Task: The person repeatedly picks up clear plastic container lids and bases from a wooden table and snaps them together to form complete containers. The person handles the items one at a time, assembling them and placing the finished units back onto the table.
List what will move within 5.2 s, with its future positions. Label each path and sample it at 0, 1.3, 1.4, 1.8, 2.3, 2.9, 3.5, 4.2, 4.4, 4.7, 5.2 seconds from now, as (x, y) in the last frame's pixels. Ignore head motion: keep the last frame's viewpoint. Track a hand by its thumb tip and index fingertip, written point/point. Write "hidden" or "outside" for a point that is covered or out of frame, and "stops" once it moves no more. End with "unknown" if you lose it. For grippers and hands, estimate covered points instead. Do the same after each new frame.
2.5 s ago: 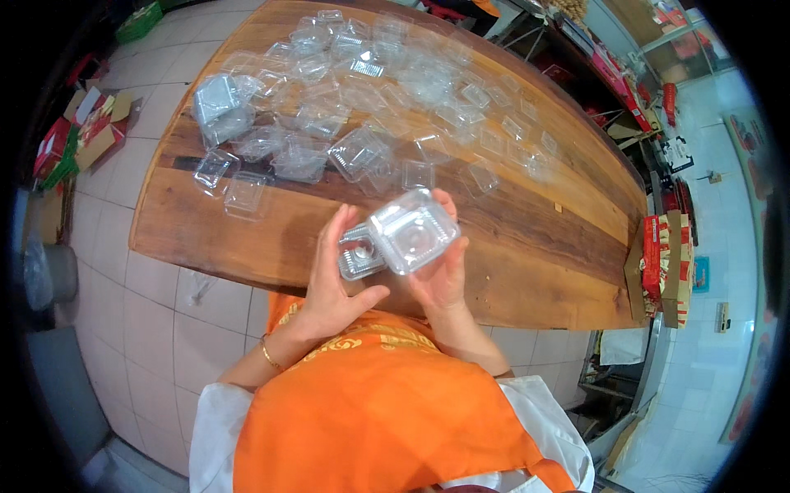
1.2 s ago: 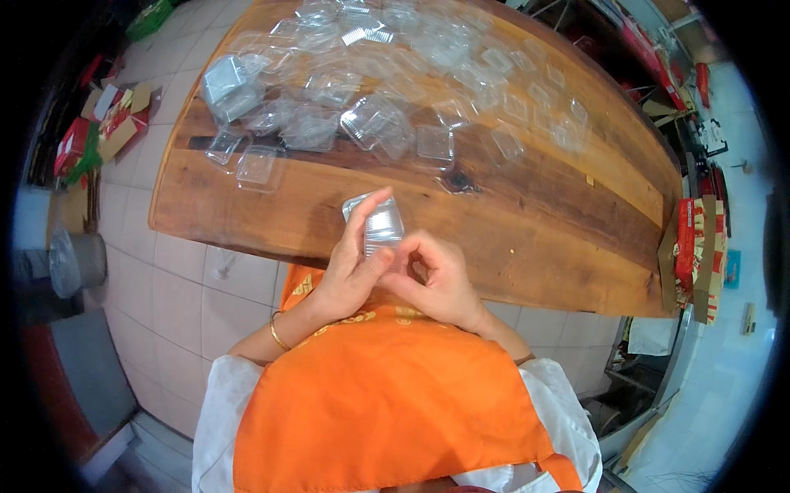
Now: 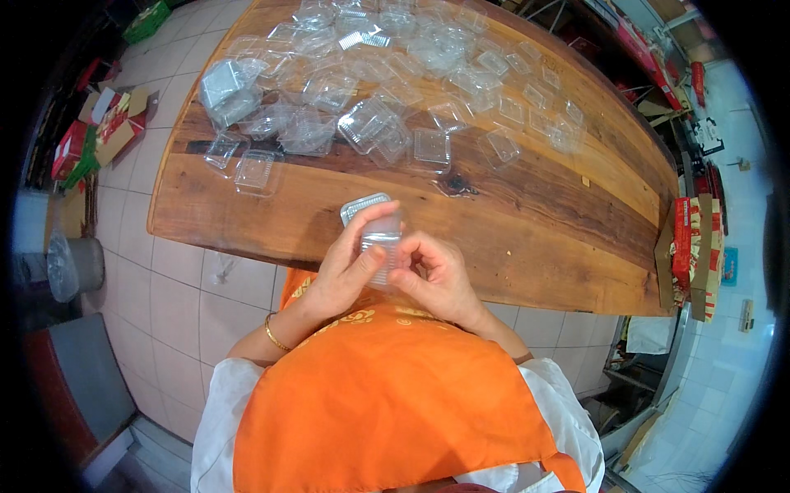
clear plastic container: (381, 246) (409, 233) (415, 242) (408, 238) (406, 237) (405, 247) (400, 231) (375, 228) (379, 225) (387, 223) (393, 229)
clear plastic container: hidden hidden hidden hidden hidden hidden hidden (470, 192) (456, 224) (471, 230) (471, 230)
left hand: (383, 250)/(393, 209) (420, 265)/(405, 187) (417, 271)/(412, 202) (410, 261)/(405, 205) (411, 259)/(402, 208) (409, 257)/(405, 211) (417, 259)/(401, 197) (351, 214)/(378, 185) (341, 213)/(375, 183) (393, 230)/(385, 193) (405, 235)/(395, 193)
right hand: (389, 274)/(397, 263) (404, 283)/(409, 265) (406, 289)/(413, 275) (405, 276)/(428, 270) (410, 274)/(424, 266) (411, 273)/(423, 265) (414, 259)/(413, 251) (462, 226)/(454, 216) (446, 253)/(440, 246) (421, 262)/(424, 252) (404, 255)/(406, 247)

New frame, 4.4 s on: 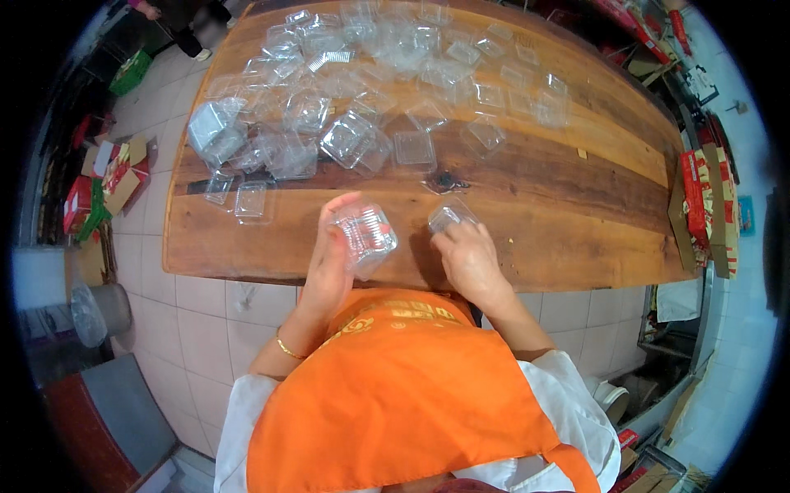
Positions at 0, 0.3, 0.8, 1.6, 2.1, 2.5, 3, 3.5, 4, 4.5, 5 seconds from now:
clear plastic container: (364, 234) (377, 230) (379, 241) (379, 245) (384, 246) (393, 257) (375, 229) (452, 126) (461, 125) (448, 88) (427, 106)
left hand: (323, 230)/(357, 195) (381, 237)/(371, 203) (392, 240)/(378, 201) (389, 240)/(385, 205) (386, 237)/(392, 211) (383, 245)/(399, 216) (392, 244)/(375, 195) (434, 132)/(417, 76) (449, 122)/(443, 103) (383, 151)/(380, 131) (382, 235)/(385, 217)
right hand: (445, 250)/(438, 244) (415, 263)/(416, 253) (395, 259)/(397, 251) (402, 252)/(394, 252) (404, 252)/(397, 255) (407, 260)/(401, 263) (437, 221)/(434, 223) (479, 119)/(477, 114) (486, 121)/(478, 116) (461, 103)/(451, 104) (449, 255)/(453, 242)

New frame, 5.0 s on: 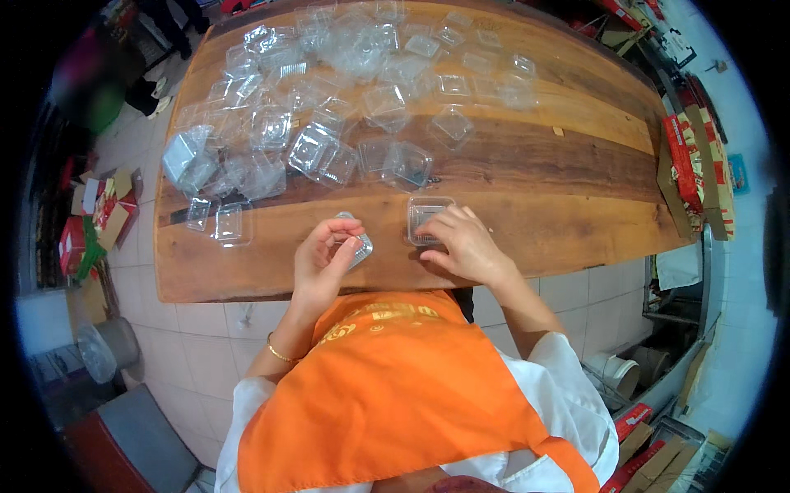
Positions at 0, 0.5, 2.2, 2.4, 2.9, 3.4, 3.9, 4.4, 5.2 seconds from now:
thick stack of clear plastic trays: (354, 242) (354, 242) (354, 242) (354, 242) (353, 239) (391, 248) (373, 239) (342, 238) hidden
clear plastic container: (430, 221) (373, 239) (439, 144) (438, 110) (384, 110) stops
clear plastic container: hidden hidden hidden hidden hidden hidden hidden (387, 236) (360, 238)
left hand: (354, 242)/(355, 224) (386, 253)/(359, 200) (387, 142)/(354, 86) (368, 153)/(338, 101) (356, 247)/(332, 208) (395, 273)/(380, 221) (364, 246)/(351, 218) (330, 234)/(329, 210) (367, 262)/(348, 206)
right hand: (427, 252)/(429, 239) (395, 252)/(396, 245) (467, 151)/(460, 152) (464, 113)/(460, 108) (401, 217)/(400, 220) (420, 221)/(414, 225) (373, 250)/(369, 237) (399, 233)/(385, 226) (371, 268)/(375, 257)

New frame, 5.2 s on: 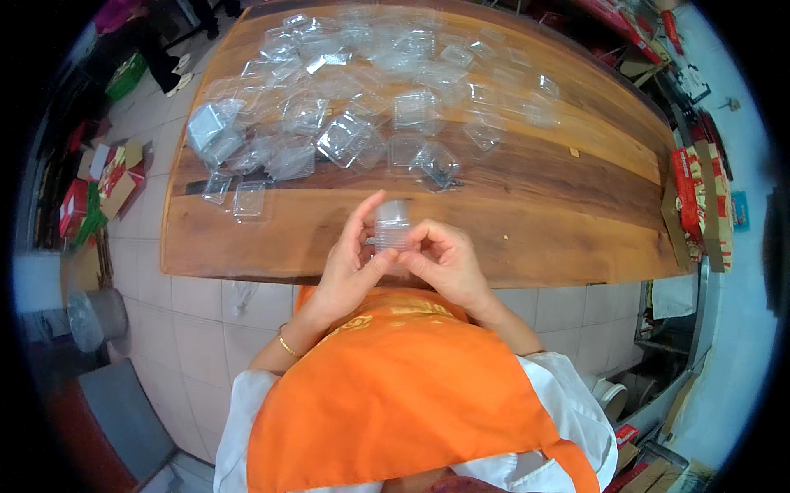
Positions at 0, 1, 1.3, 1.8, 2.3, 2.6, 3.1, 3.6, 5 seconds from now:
clear plastic container: (390, 228) (433, 248) (408, 246) (397, 259) (434, 214) (444, 193) (432, 197) (439, 198) (415, 215)
clear plastic lid: hidden (382, 236) (378, 207) (374, 169) (370, 139) (377, 106) (362, 103) (371, 92) hidden
left hand: (394, 251)/(380, 196) (348, 217)/(391, 203) (398, 264)/(397, 222) (380, 230)/(396, 232) (352, 130)/(349, 122) (394, 112)/(365, 82) (364, 132)/(359, 102) (392, 114)/(378, 88) (423, 228)/(415, 171)
right hand: (398, 258)/(402, 248) (430, 228)/(423, 224) (399, 231)/(398, 227) (406, 240)/(400, 215) (451, 210)/(449, 184) (472, 199)/(471, 183) (458, 200)/(457, 188) (466, 202)/(467, 192) (432, 236)/(427, 232)

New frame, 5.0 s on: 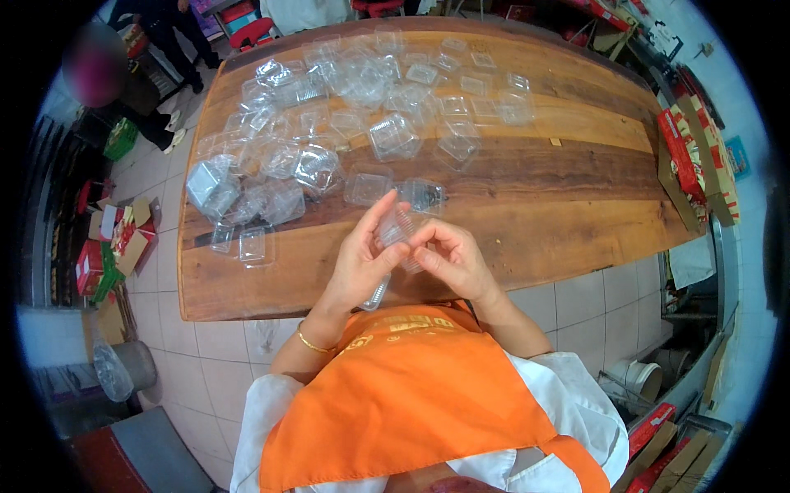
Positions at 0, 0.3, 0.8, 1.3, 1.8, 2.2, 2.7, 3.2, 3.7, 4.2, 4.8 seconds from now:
clear plastic container: (397, 237) (396, 238) (399, 243) (396, 239) (404, 225) (408, 234) (390, 236) (392, 237) (428, 208) (417, 200) (419, 209)
left hand: (405, 247)/(393, 195) (404, 250)/(391, 197) (407, 255)/(397, 202) (404, 253)/(387, 198) (396, 251)/(379, 197) (376, 248)/(395, 201) (380, 233)/(380, 237) (398, 243)/(398, 211) (359, 159)/(328, 125) (422, 220)/(396, 171) (416, 225)/(403, 179)
right hand: (415, 254)/(411, 251) (414, 258)/(414, 249) (418, 257)/(413, 255) (419, 250)/(419, 244) (436, 230)/(430, 230) (406, 236)/(428, 219) (413, 232)/(420, 237) (406, 242)/(416, 247) (434, 217)/(427, 213) (434, 218)/(438, 198) (432, 227)/(429, 224)

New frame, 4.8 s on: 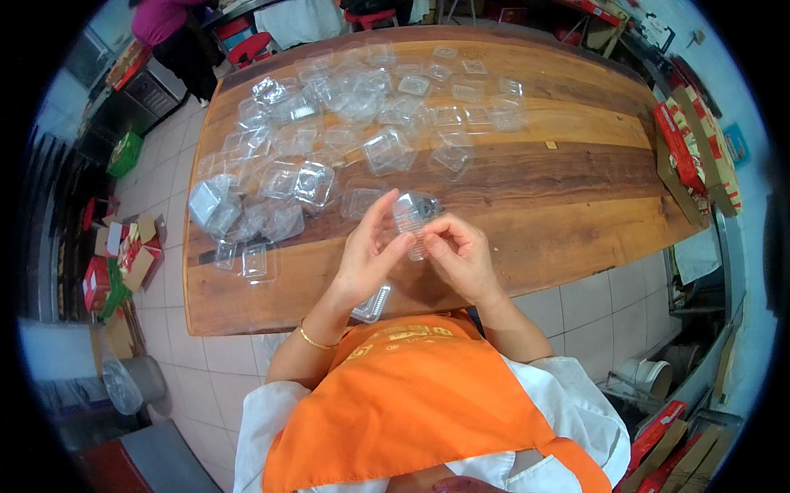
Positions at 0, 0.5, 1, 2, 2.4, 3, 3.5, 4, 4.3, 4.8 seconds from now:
thick stack of clear plastic trays: (372, 303) (372, 303) (372, 303) (372, 303) (372, 303) (348, 267) (355, 268) (339, 275) (337, 265) (330, 257)
clear plastic container: (412, 222) (414, 229) (404, 226) (398, 208) (400, 125) hidden hidden hidden hidden hidden
thin stack of clear plastic trays: hidden hidden hidden hidden hidden hidden hidden (389, 262) (401, 252) (378, 270)
left hand: (409, 238)/(396, 193) (409, 249)/(405, 201) (401, 246)/(382, 198) (368, 219)/(370, 201) (358, 278)/(331, 239) (368, 274)/(347, 242) (369, 277)/(355, 238) (341, 275)/(339, 244) (350, 273)/(325, 239) (384, 280)/(374, 240)
right hand: (425, 239)/(423, 236) (428, 241)/(422, 244) (431, 240)/(428, 240) (426, 211)/(423, 215) (413, 126)/(415, 117) (383, 275)/(380, 261) (380, 277)/(385, 276) (405, 253)/(405, 263) (411, 254)/(410, 257) (390, 291)/(396, 286)

